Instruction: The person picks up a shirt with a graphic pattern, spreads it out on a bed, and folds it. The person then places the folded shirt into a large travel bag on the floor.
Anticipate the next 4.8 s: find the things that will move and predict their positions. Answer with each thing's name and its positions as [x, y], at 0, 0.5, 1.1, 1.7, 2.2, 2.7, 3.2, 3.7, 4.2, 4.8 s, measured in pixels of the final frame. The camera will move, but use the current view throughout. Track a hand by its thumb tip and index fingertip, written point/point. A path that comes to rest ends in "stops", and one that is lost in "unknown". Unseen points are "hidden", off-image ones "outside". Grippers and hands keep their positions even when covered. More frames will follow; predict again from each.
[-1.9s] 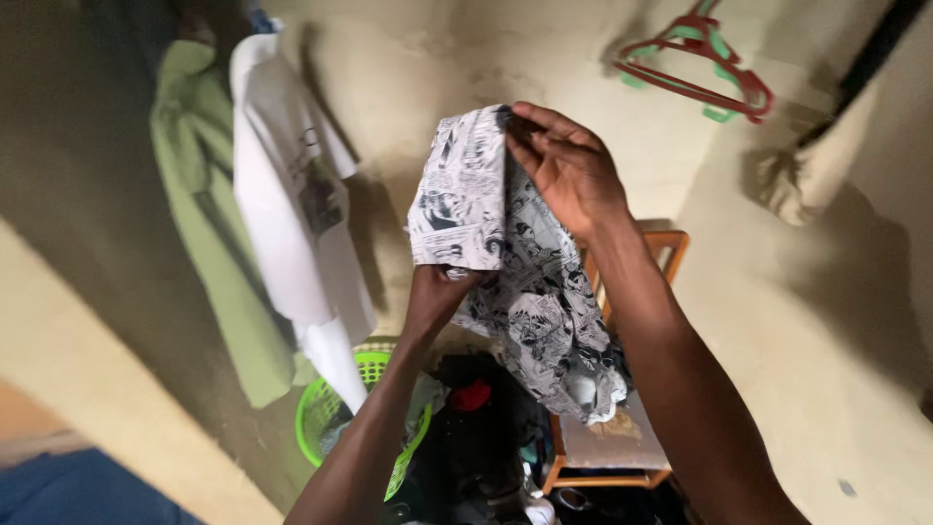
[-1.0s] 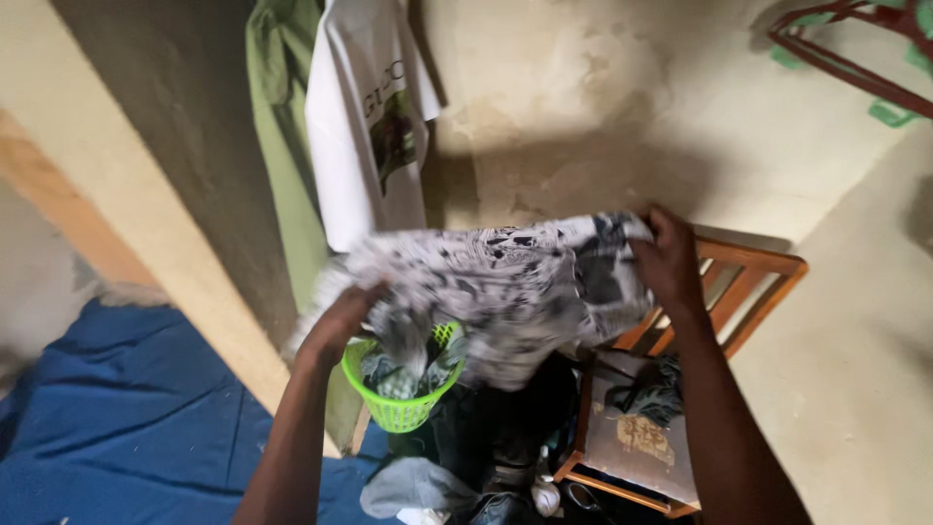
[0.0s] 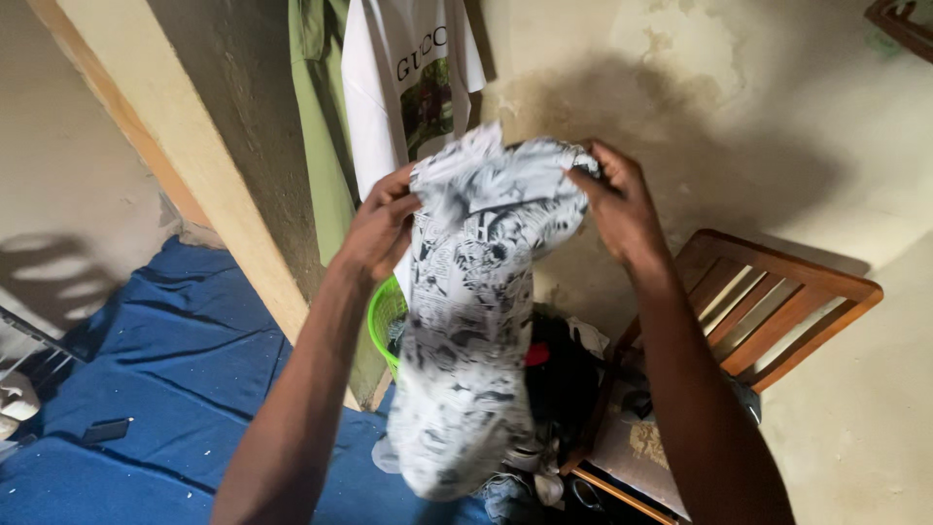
black-and-white comic print shirt: [469, 299] [482, 286] [419, 302] [362, 349] [237, 423] outside outside hidden hidden hidden
left hand: [429, 200]/[442, 165] [423, 239]/[418, 200] [347, 238]/[354, 223] [166, 350]/[155, 327] outside outside unknown
right hand: [562, 165]/[561, 163] [531, 173]/[514, 137] [500, 246]/[491, 210] [469, 270]/[464, 255] [402, 291]/[397, 291] [199, 376]/[198, 386] outside unknown

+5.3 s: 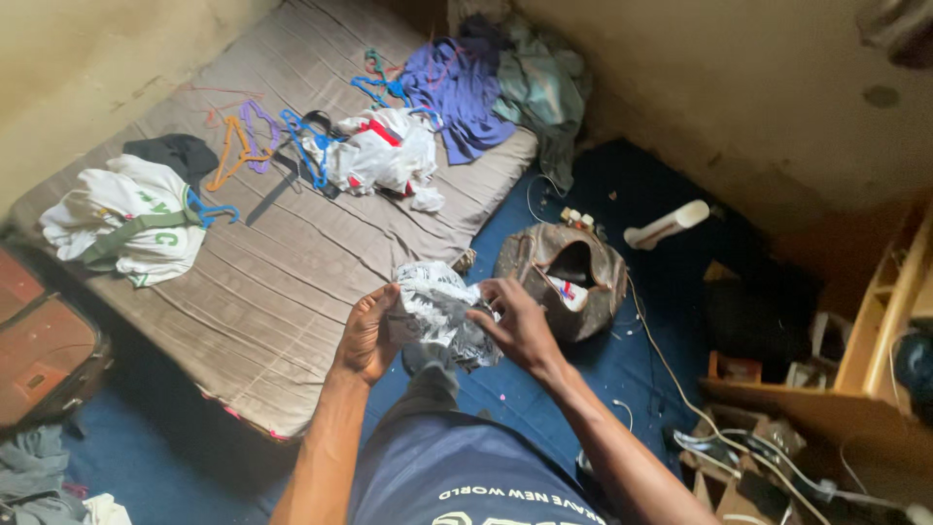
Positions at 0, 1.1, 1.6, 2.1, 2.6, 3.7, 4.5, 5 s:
black-and-white comic print shirt: [440, 309] [332, 172] [316, 139] [307, 158] [307, 199] [271, 196] [295, 241] [234, 230]
left hand: [394, 288]/[409, 287] [314, 212]/[317, 206] [302, 161]/[282, 157] [245, 144]/[251, 153] [247, 250]/[239, 252] [150, 256]/[142, 264] [217, 325]/[217, 322] [116, 273]/[100, 274]
right hand: [474, 314]/[487, 293] [330, 118]/[329, 119] [315, 96]/[311, 95] [337, 115]/[337, 116] [359, 148]/[345, 142] [330, 71]/[323, 72] [366, 137]/[362, 147] [292, 110]/[288, 116]

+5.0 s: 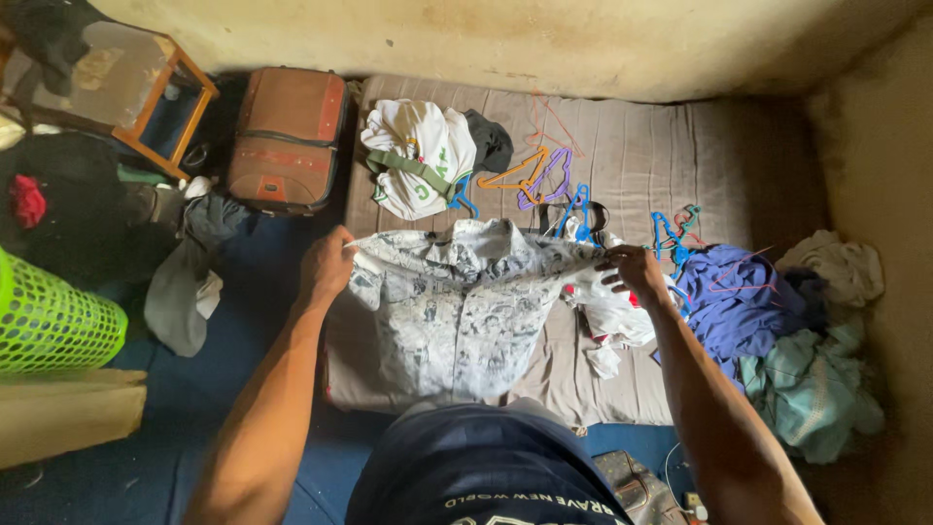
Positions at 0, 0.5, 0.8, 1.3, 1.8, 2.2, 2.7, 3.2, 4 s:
black-and-white comic print shirt: [459, 303] [478, 208] [452, 258] [467, 317] [463, 327] [462, 342] [458, 343] [461, 331] [464, 324]
left hand: [357, 249]/[348, 241] [354, 200]/[349, 193] [375, 313]/[370, 306] [407, 385]/[399, 381] [420, 375]/[422, 380] [410, 403]/[409, 404] [389, 377]/[378, 373] [412, 376]/[393, 361] [429, 361]/[427, 348]
right hand: [615, 259]/[604, 255] [619, 224]/[608, 222] [564, 305]/[562, 302] [532, 375]/[535, 374] [485, 349]/[485, 344] [493, 414]/[487, 412] [548, 368]/[564, 370] [539, 368]/[543, 344] [514, 339]/[521, 321]

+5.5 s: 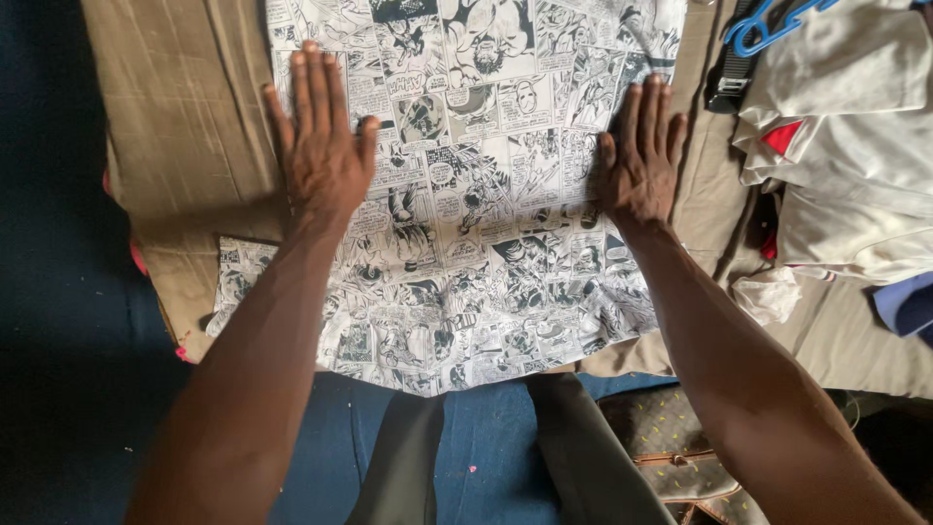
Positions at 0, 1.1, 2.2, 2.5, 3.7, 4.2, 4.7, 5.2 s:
black-and-white comic print shirt: [466, 175] [451, 286] [458, 333] [448, 305] [416, 398] [415, 387] [421, 372] [423, 371]
left hand: [374, 110]/[325, 56] [422, 391]/[391, 358] [490, 411]/[472, 375] [546, 493]/[538, 466] [466, 417]/[471, 413] [484, 441]/[456, 421] [457, 440]/[431, 437] [442, 428]/[425, 425]
right hand: [608, 133]/[636, 84] [648, 375]/[687, 350] [725, 419]/[762, 411] [708, 386]/[698, 375] [524, 521]/[548, 499] [512, 501]/[518, 490] [495, 491]/[496, 481] [491, 491]/[491, 477]

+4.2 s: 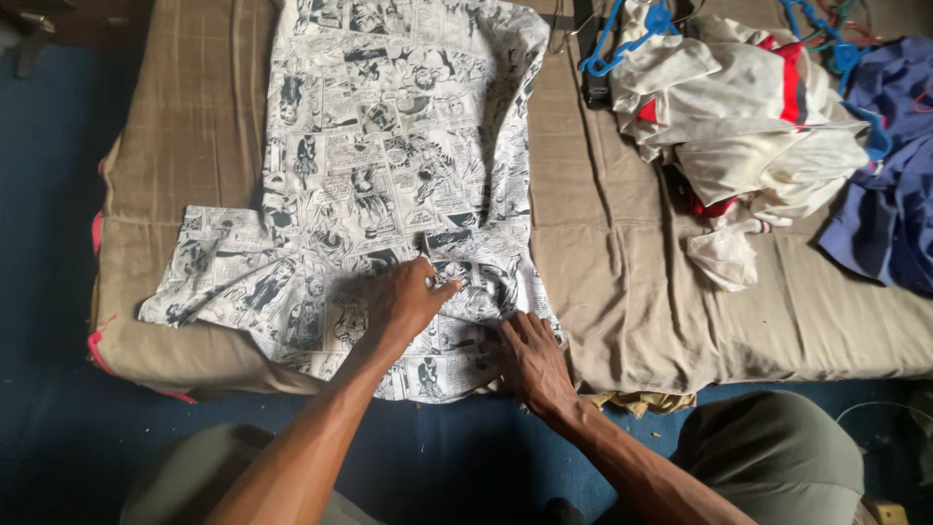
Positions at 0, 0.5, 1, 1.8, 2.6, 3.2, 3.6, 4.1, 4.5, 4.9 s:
black-and-white comic print shirt: [386, 197] [391, 195] [393, 197] [382, 199] [366, 202] [361, 203] [352, 194] [348, 196] [355, 179] [353, 152]
left hand: [457, 283]/[430, 278] [436, 318]/[411, 323] [419, 305]/[404, 311] [400, 246]/[385, 246] [368, 280]/[345, 278] [328, 291]/[310, 245] [418, 305]/[387, 249] [425, 268]/[392, 226] [430, 206]/[401, 182] [422, 211]/[411, 204]
right hand: [500, 353]/[500, 331] [478, 338]/[477, 325] [475, 344]/[472, 325] [493, 353]/[487, 334] [470, 377]/[444, 333] [447, 341]/[435, 307] [399, 279]/[398, 231] [478, 124]/[499, 117] [501, 19]/[508, 30] outside

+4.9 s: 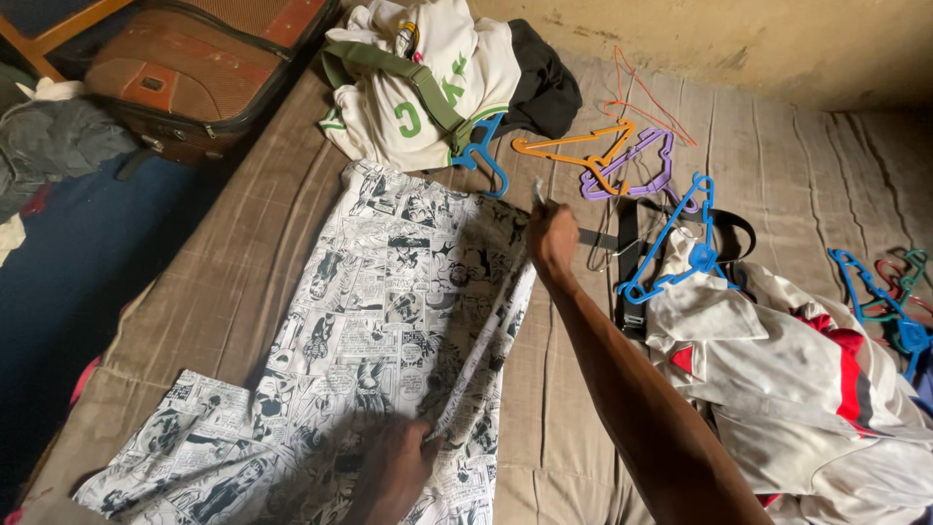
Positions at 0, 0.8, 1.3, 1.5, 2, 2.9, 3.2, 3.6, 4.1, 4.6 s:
black-and-white comic print shirt: [386, 357] [373, 371] [372, 355] [381, 345] [385, 342] [396, 347] [395, 346] [402, 330] [402, 342] [407, 342]
left hand: [440, 441]/[431, 428] [408, 436]/[407, 405] [459, 401]/[443, 351] [461, 388]/[447, 339] [467, 253]/[445, 237] [437, 225]/[428, 219] [446, 232]/[427, 202] [454, 279]/[451, 230] [452, 257]/[449, 251] [470, 251]/[456, 253]
right hand: [539, 206]/[540, 216] [434, 311]/[460, 271] [439, 318]/[442, 274] [452, 293]/[453, 252] [524, 240]/[532, 235] [508, 276]/[514, 275] [518, 282]/[517, 272] [477, 275]/[481, 240] [523, 231]/[531, 225] [524, 269]/[534, 263]

